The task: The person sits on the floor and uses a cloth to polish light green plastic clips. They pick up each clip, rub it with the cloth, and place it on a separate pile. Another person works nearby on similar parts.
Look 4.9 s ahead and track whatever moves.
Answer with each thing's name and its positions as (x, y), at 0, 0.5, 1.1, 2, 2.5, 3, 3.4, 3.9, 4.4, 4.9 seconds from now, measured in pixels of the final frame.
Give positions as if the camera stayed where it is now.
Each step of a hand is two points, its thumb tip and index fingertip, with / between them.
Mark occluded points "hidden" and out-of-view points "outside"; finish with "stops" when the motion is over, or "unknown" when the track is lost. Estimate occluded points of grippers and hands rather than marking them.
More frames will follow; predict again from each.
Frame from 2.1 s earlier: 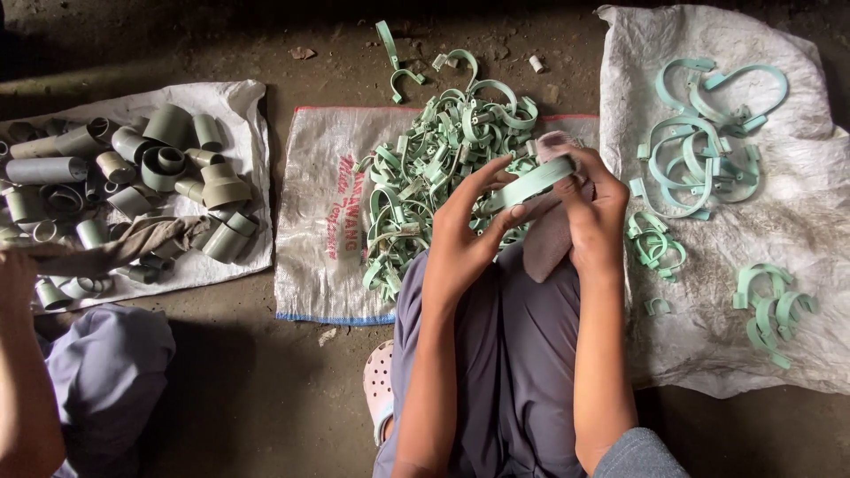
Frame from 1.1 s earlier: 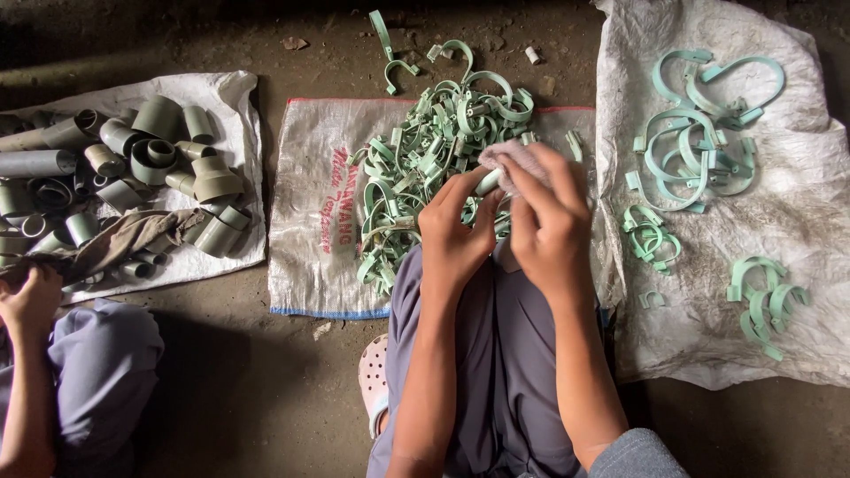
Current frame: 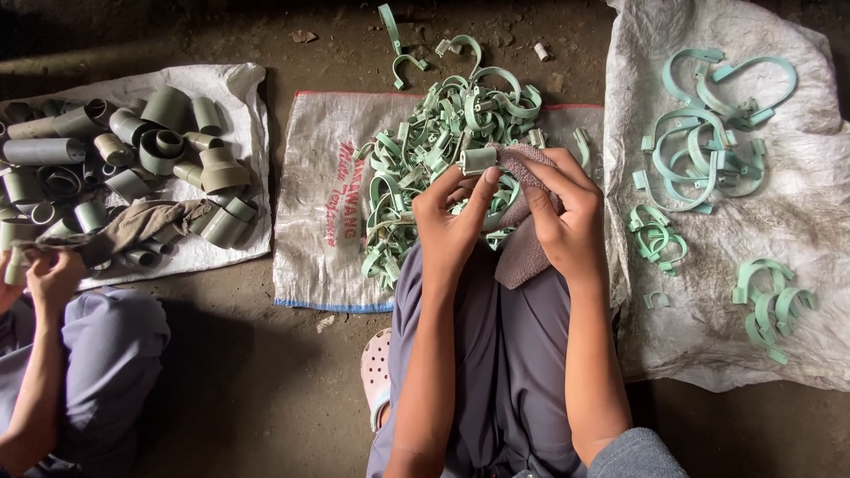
large light green plastic clip: (486, 173) (497, 172) (498, 173) (505, 179) (506, 181) (502, 187) (510, 186) stops
dusty pink cloth: (526, 226) (532, 217) (528, 215) (549, 201) (544, 203) (539, 205) (553, 212) stops
left hand: (500, 167)/(497, 173) (499, 177)/(494, 165) (504, 180)/(498, 157) (515, 184)/(508, 160) (517, 188)/(508, 163) (514, 192)/(505, 169) (519, 193)/(512, 170) (525, 187)/(513, 165) (524, 189)/(517, 167) (528, 192)/(522, 171)
right hand: (530, 176)/(514, 155) (554, 165)/(542, 140) (523, 171)/(518, 167) (530, 169)/(529, 172) (523, 178)/(531, 172) (525, 182)/(536, 172) (547, 178)/(564, 178) (548, 172)/(563, 165) (541, 180)/(558, 175) (546, 169)/(550, 168)

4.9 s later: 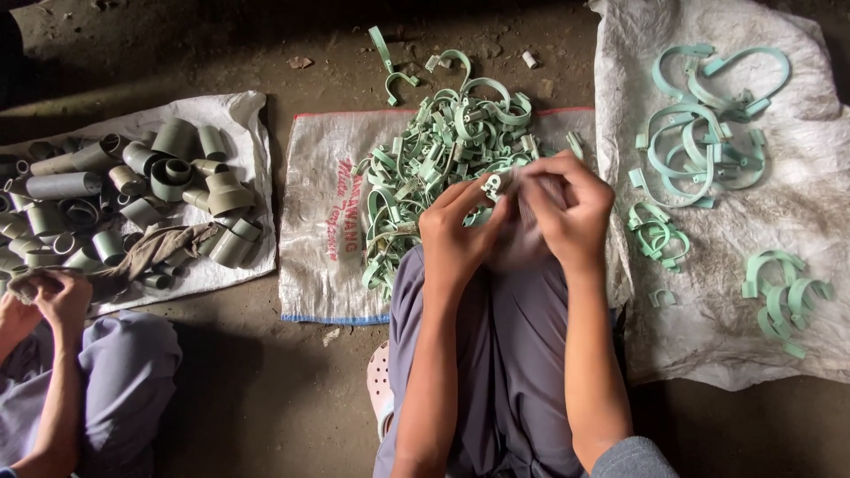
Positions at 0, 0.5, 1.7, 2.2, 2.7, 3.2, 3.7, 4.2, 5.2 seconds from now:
large light green plastic clip: (493, 191) (507, 216) (499, 190) (500, 182) (486, 186) (502, 204) (520, 190) (506, 190) (509, 189)
dusty pink cloth: (529, 219) (547, 214) (525, 252) (521, 231) (517, 235) (527, 230) (540, 224) (543, 220) (562, 217)
left hand: (505, 198)/(497, 179) (510, 202)/(506, 196) (482, 188)/(479, 162) (480, 189)/(486, 181) (489, 201)/(480, 168) (511, 218)/(507, 182) (516, 211)/(505, 182) (506, 208)/(492, 186) (508, 208)/(495, 182)
right hand: (520, 175)/(524, 174) (570, 164)/(581, 149) (517, 213)/(522, 183) (489, 214)/(486, 206) (521, 194)/(505, 183) (521, 188)/(509, 166) (567, 162)/(570, 152) (545, 179)/(545, 173) (574, 168)/(555, 182)

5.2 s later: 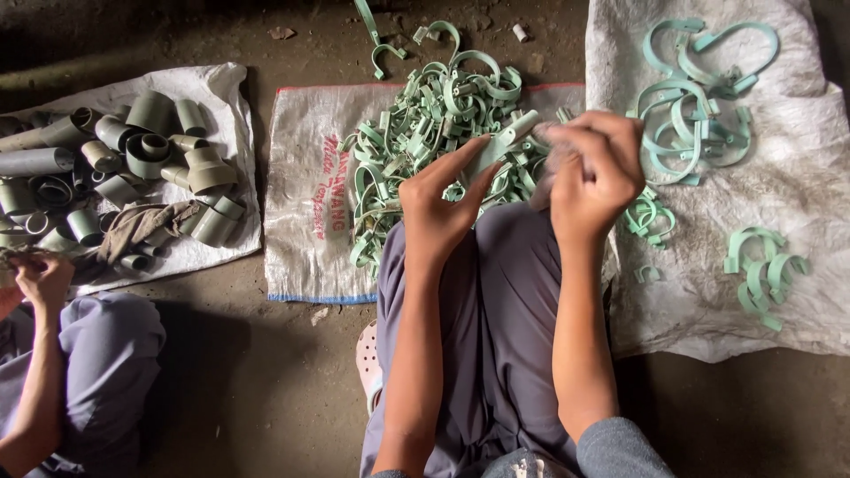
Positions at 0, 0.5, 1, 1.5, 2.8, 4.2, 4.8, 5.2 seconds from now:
dusty pink cloth: (555, 173) (549, 165) (551, 167) (562, 175) (533, 173) (546, 171) (536, 184) (535, 185)
left hand: (501, 165)/(488, 136) (501, 168)/(490, 137) (504, 165)/(492, 137) (511, 169)/(495, 140) (507, 166)/(501, 139) (511, 163)/(505, 145) (500, 160)/(456, 102) (508, 165)/(451, 100)
right hand: (569, 121)/(549, 136) (580, 126)/(556, 124) (578, 114)/(559, 124) (574, 119)/(555, 135) (513, 148)/(506, 149) (574, 135)/(574, 127) (532, 139)/(529, 138) (532, 137)/(523, 140)

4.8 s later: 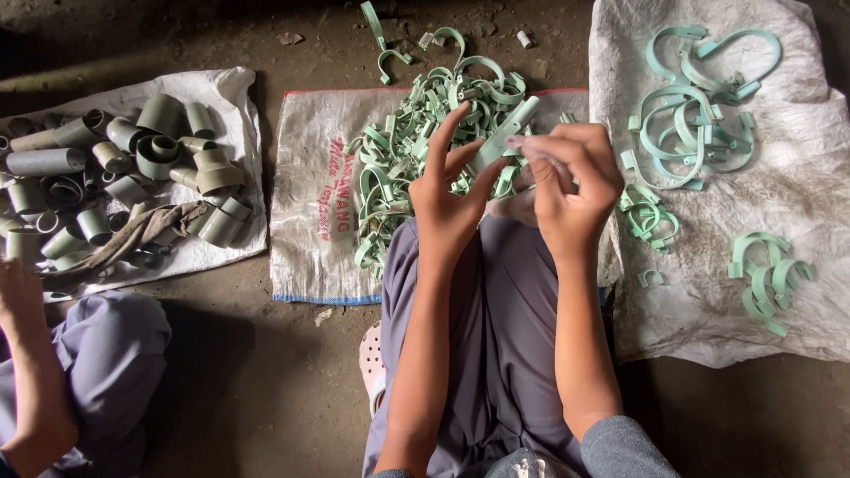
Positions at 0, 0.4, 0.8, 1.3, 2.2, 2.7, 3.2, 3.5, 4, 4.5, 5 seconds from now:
large light green plastic clip: (503, 137) (507, 141) (511, 142) (500, 128) (533, 140) (536, 140) (525, 141) (531, 144) (531, 148) (533, 155) (517, 137)
dusty pink cloth: (538, 183) (537, 184) (538, 169) (543, 189) (540, 192) (552, 188) (580, 168) (583, 174) (596, 176) (578, 176) (577, 176)
left hand: (503, 160)/(461, 102) (511, 165)/(456, 101) (508, 167)/(471, 99) (496, 160)/(436, 101) (461, 145)/(458, 123) (523, 166)/(515, 131) (519, 165)/(508, 136) (525, 166)/(514, 136) (525, 173)/(512, 140) (528, 180)/(516, 145) (512, 166)/(528, 150)
right hand: (535, 140)/(532, 139) (535, 137)/(526, 140) (514, 156)/(497, 169) (578, 141)/(573, 133) (576, 129)/(582, 117) (589, 132)/(592, 124) (587, 132)/(572, 140) (604, 135)/(574, 140) (622, 121)/(605, 128) (597, 126)/(580, 132) (563, 142)/(545, 159)

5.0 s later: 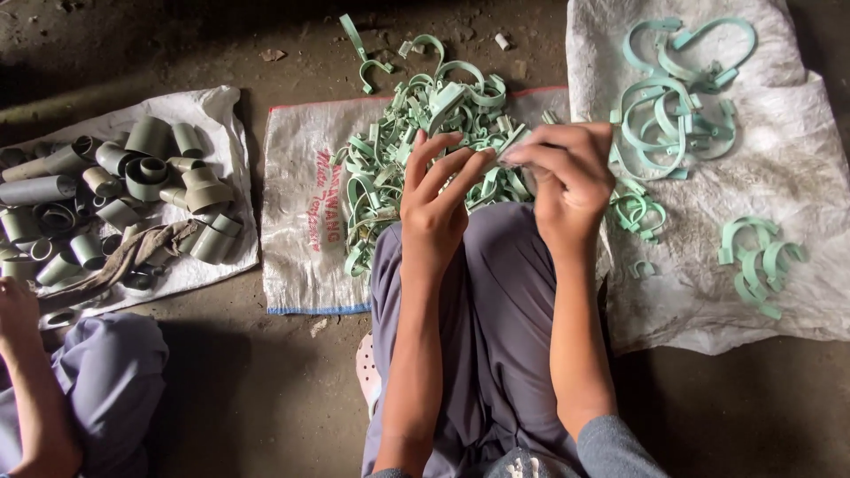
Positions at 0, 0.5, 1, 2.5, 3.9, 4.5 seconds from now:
large light green plastic clip: (478, 138) (492, 155) (473, 149) (466, 161) stops
dusty pink cloth: (538, 173) (555, 176) (520, 194) (563, 185) (514, 198) (517, 198)
left hand: (476, 167)/(489, 150) (470, 172)/(487, 161) (470, 170)/(487, 159) (460, 177)/(450, 152) (467, 172)/(460, 147) (470, 171)/(463, 145)
right hand: (522, 140)/(507, 157) (584, 128)/(550, 148) (534, 149)/(509, 179) (572, 143)/(556, 158) (515, 154)/(510, 150) (524, 152)/(522, 151)

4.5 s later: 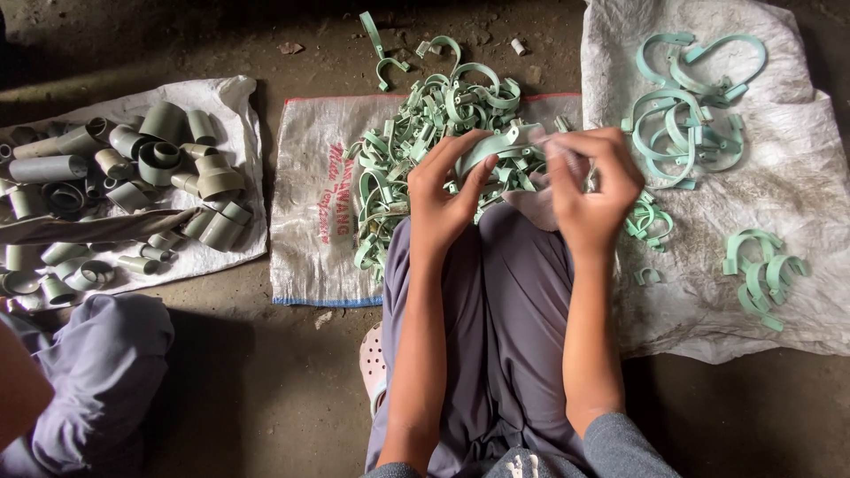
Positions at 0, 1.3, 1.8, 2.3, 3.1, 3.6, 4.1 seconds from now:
large light green plastic clip: (494, 146) (515, 153) (518, 155) (519, 156) (511, 156) (496, 146) (547, 145)
dusty pink cloth: (546, 187) (547, 177) (541, 186) (539, 187) (536, 189) (538, 199) (557, 206)
left hand: (503, 157)/(498, 131) (494, 163)/(503, 142) (496, 165)/(504, 146) (497, 165)/(506, 146) (496, 165)/(500, 143) (489, 156)/(491, 132) (471, 150)/(492, 118)
right hand: (555, 143)/(554, 140) (582, 125)/(559, 128) (566, 123)/(549, 128) (568, 125)/(554, 135) (577, 133)/(553, 143) (577, 146)/(554, 124) (601, 140)/(588, 136)

